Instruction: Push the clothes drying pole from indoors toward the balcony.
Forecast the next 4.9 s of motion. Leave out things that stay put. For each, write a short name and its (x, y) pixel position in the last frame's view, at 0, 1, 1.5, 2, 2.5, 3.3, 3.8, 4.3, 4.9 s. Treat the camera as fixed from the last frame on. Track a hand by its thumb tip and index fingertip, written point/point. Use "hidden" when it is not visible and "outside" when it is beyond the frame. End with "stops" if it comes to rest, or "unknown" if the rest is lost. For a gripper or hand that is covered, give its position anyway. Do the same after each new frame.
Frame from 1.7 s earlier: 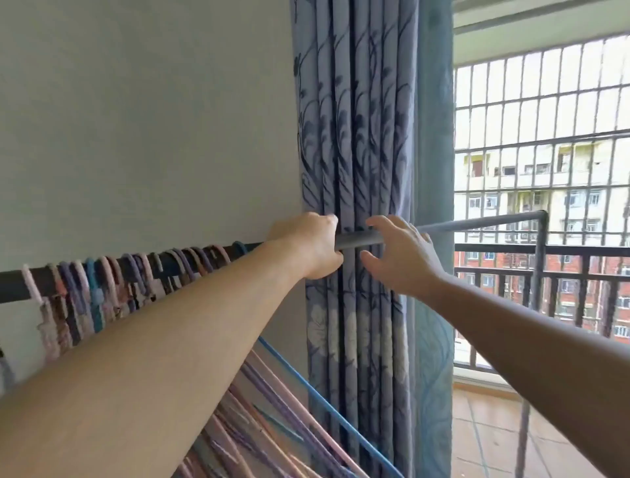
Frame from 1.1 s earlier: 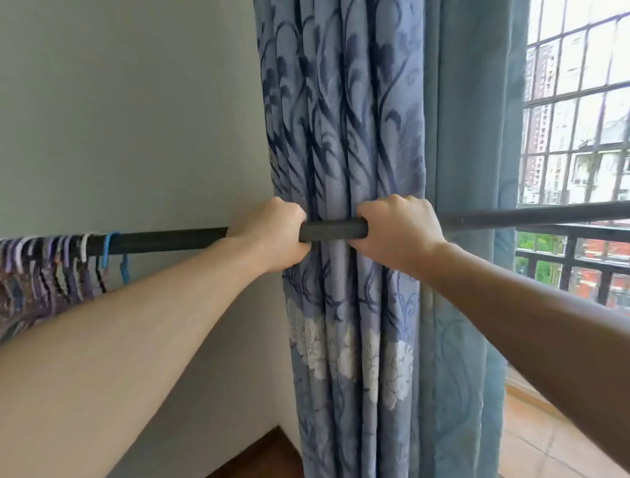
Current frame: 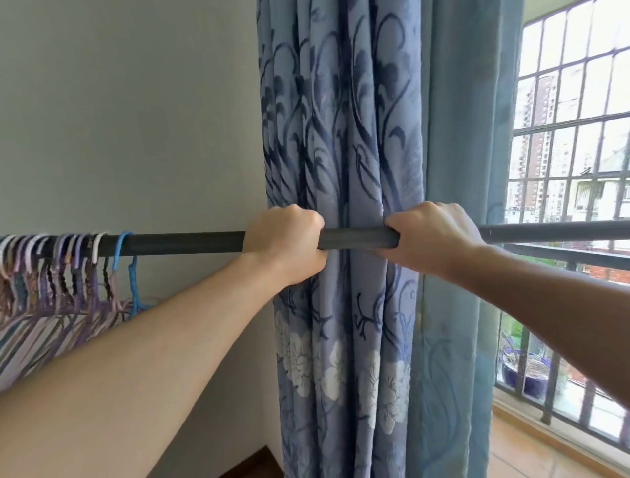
dark metal clothes drying rack: (356, 238) (592, 228) (624, 217) outside outside outside outside outside outside
left hand: (312, 243)/(309, 248) (548, 227)/(542, 225) (587, 219)/(585, 216) (606, 226)/(612, 225) (600, 228)/(608, 225) (622, 215)/(620, 217) outside outside outside
right hand: (374, 239)/(409, 243) (599, 228)/outside outside outside outside outside outside outside outside

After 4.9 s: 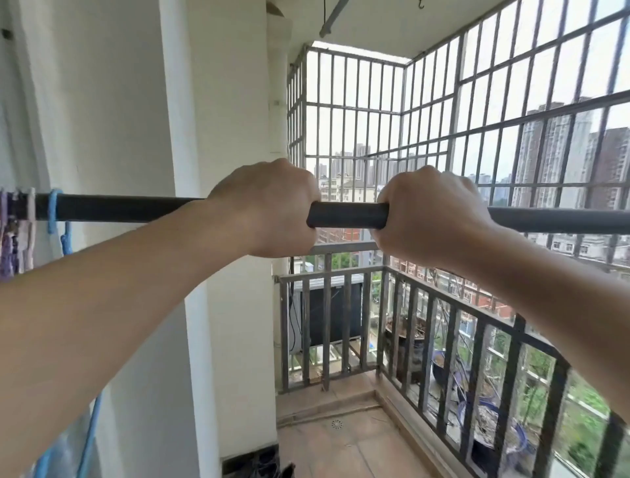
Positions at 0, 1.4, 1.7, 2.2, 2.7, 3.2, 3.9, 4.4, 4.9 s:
dark metal clothes drying rack: (348, 215) (476, 185) (494, 246) outside outside outside outside outside outside
left hand: (300, 222)/(295, 227) (389, 202)/(392, 208) (418, 257)/(422, 268) outside outside outside outside outside outside
right hand: (382, 219)/(385, 221) (541, 202)/(541, 202) (553, 257)/(561, 268) outside outside unknown

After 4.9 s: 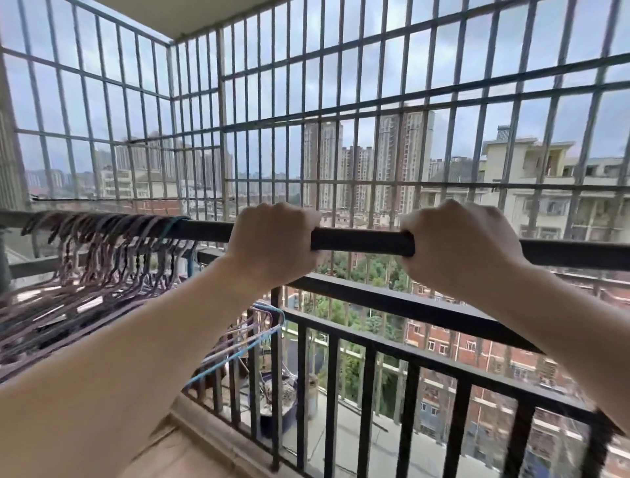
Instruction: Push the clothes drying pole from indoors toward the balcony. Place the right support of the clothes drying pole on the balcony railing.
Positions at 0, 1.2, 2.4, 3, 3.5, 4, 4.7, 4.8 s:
dark metal clothes drying rack: (362, 241) (370, 227) (346, 215) (337, 221) (326, 224) (329, 228) (348, 226) (329, 227)
left hand: (326, 238)/(305, 244) (338, 221)/(334, 229) (320, 209)/(316, 216) (312, 219)/(305, 224) (288, 220)/(287, 228) (300, 231)/(299, 220) (354, 254)/(371, 222) (371, 263)/(386, 232)
right hand: (397, 239)/(422, 247) (393, 226)/(400, 233) (364, 215)/(371, 222) (357, 226)/(365, 228) (372, 229)/(368, 237) (358, 234)/(368, 232) (382, 270)/(393, 220) (400, 284)/(411, 227)

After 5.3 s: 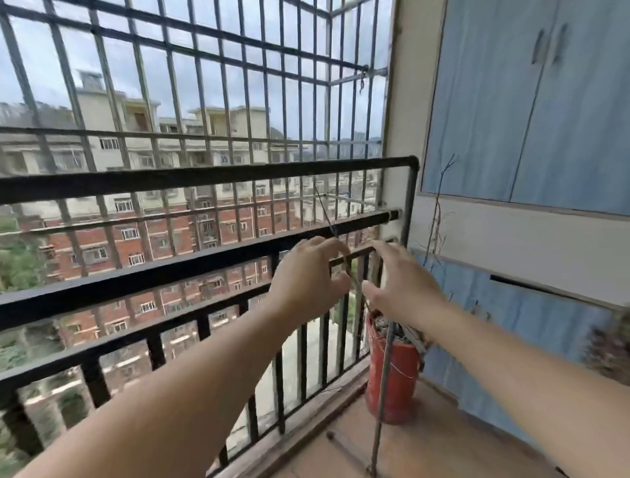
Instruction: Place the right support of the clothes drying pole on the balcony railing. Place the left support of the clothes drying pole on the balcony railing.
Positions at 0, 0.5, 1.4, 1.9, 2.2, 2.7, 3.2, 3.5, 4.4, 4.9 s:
dark metal clothes drying rack: (128, 180) (128, 180) (411, 220) (400, 228) (396, 227) (391, 218) stops
left hand: (348, 272)/(352, 250) (404, 276)/(402, 258) (406, 261)/(396, 251) (406, 269)/(400, 261) (396, 264)/(393, 257) (391, 262)/(387, 255) (391, 268)/(379, 259) (365, 278)/(352, 271) (216, 454)/(188, 445) outside
right hand: (361, 280)/(371, 236) (425, 271)/(423, 252) (407, 240)/(410, 231) (402, 242)/(400, 233) (393, 239)/(393, 230) (388, 238)/(387, 228) (404, 255)/(407, 257) (392, 264)/(379, 257) (260, 379)/(221, 362) (54, 476)/outside

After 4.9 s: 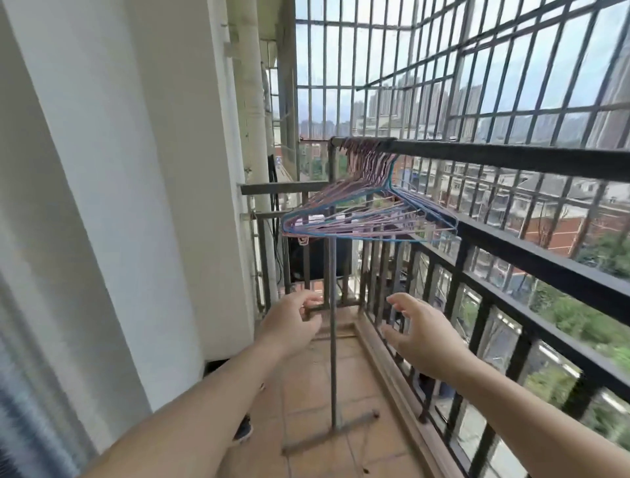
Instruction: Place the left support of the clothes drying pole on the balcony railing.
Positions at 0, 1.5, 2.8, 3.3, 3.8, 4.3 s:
dark metal clothes drying rack: (512, 157) (512, 157) (395, 216) (405, 218) (400, 219) (384, 220)
left hand: (320, 315)/(323, 297) (322, 233)/(328, 223) (351, 240)/(354, 238) (362, 239)/(366, 235) (357, 240)/(361, 237) (350, 238)/(351, 233)
right hand: (380, 321)/(386, 293) (320, 235)/(330, 230) (348, 215)/(351, 209) (360, 215)/(364, 207) (356, 215)/(357, 208) (343, 224)/(350, 215)

